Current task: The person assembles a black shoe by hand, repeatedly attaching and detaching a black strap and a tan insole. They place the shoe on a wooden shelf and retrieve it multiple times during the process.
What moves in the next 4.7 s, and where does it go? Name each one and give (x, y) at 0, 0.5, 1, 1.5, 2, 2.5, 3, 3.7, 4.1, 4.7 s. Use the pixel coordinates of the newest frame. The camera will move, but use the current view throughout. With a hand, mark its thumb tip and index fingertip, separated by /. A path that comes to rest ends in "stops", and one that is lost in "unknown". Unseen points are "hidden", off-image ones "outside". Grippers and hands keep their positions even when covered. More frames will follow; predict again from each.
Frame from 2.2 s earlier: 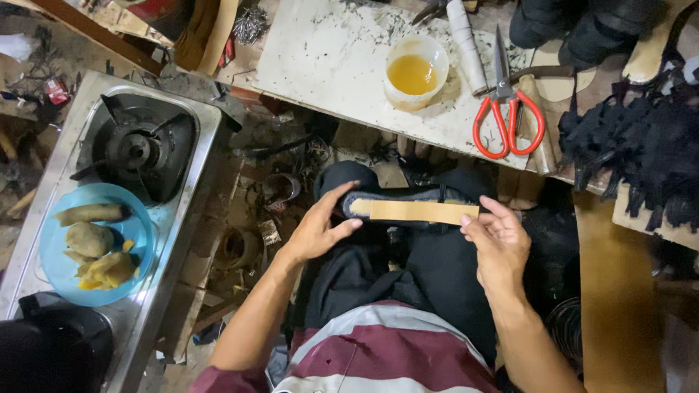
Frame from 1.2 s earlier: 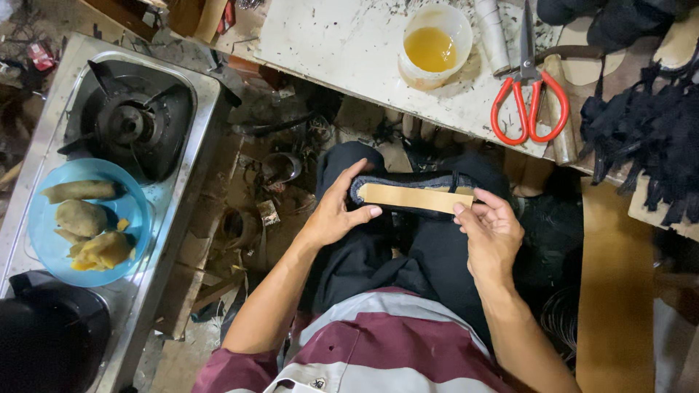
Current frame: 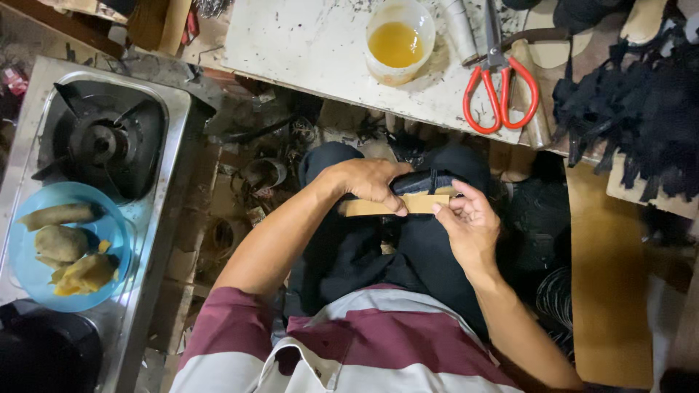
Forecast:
black shoe on wooden last: (406, 188) (404, 212) (389, 226) (331, 222) (339, 222) (376, 203) (374, 200) (387, 211) (377, 190) (383, 222)
tan insole strip: (398, 204) (398, 235) (387, 232) (332, 222) (344, 222) (384, 205) (380, 203) (394, 216) (385, 193) (387, 224)
left hand: (402, 215)/(408, 181) (405, 237)/(403, 187) (389, 241)/(381, 192) (303, 211)/(325, 191) (313, 205)/(338, 182) (352, 191)/(377, 165) (346, 184)/(374, 163) (366, 201)/(382, 170) (356, 172)/(377, 159) (366, 194)/(393, 193)
right hand: (437, 207)/(454, 182) (413, 220)/(472, 154) (414, 190)/(425, 151) (370, 83)/(389, 29) (401, 101)/(411, 103) (402, 227)/(381, 197) (403, 214)/(392, 180) (408, 205)/(410, 171) (384, 266)/(381, 238) (441, 171)/(436, 123)

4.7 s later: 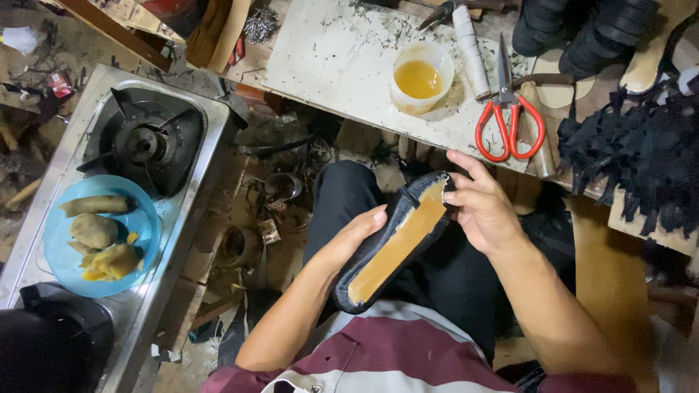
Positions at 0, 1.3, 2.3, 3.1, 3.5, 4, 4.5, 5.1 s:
black shoe on wooden last: (395, 240) (344, 194) (366, 201) (373, 204) (372, 206) (389, 210) outside outside
tan insole strip: (399, 242) (361, 198) (384, 204) (393, 209) (393, 208) (402, 224) (365, 9) hidden
left hand: (382, 212)/(406, 215) (312, 235)/(330, 195) (336, 239)/(343, 199) (343, 240)/(348, 201) (346, 242)/(348, 201) (324, 233)/(350, 220) (267, 80)/(297, 55) outside
right hand: (453, 197)/(449, 153) (415, 106)/(430, 103) (376, 242)/(364, 227) (388, 228)/(378, 208) (383, 247)/(375, 229) (457, 178)/(467, 119) (418, 204)/(424, 174) (400, 225)/(398, 207)

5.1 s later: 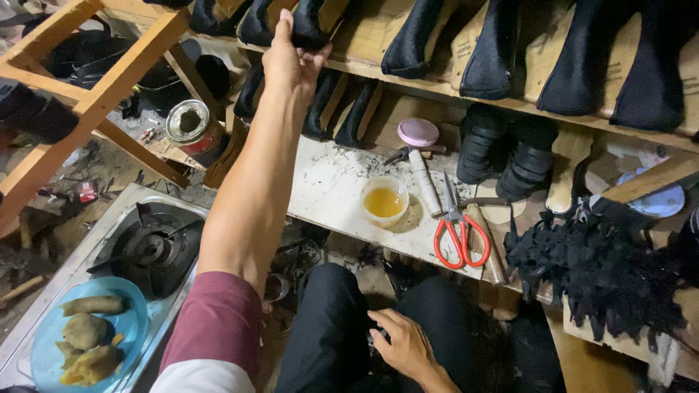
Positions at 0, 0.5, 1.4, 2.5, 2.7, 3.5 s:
black shoe on wooden last: (317, 20) (309, 28) (304, 38) hidden hidden hidden
black shoe on wooden last: (415, 38) (415, 38) (357, 30) (431, 385) stops
left hand: (283, 10)/(303, 22) (280, 18)/(300, 42) (382, 33)/(348, 7) outside/(419, 362) outside/(416, 362) (416, 380)/(412, 340)
right hand: (373, 332)/(372, 313) (368, 335)/(367, 318) (368, 334)/(367, 316) (521, 322)/(535, 311) (577, 306)/(600, 282) (572, 301)/(608, 267)

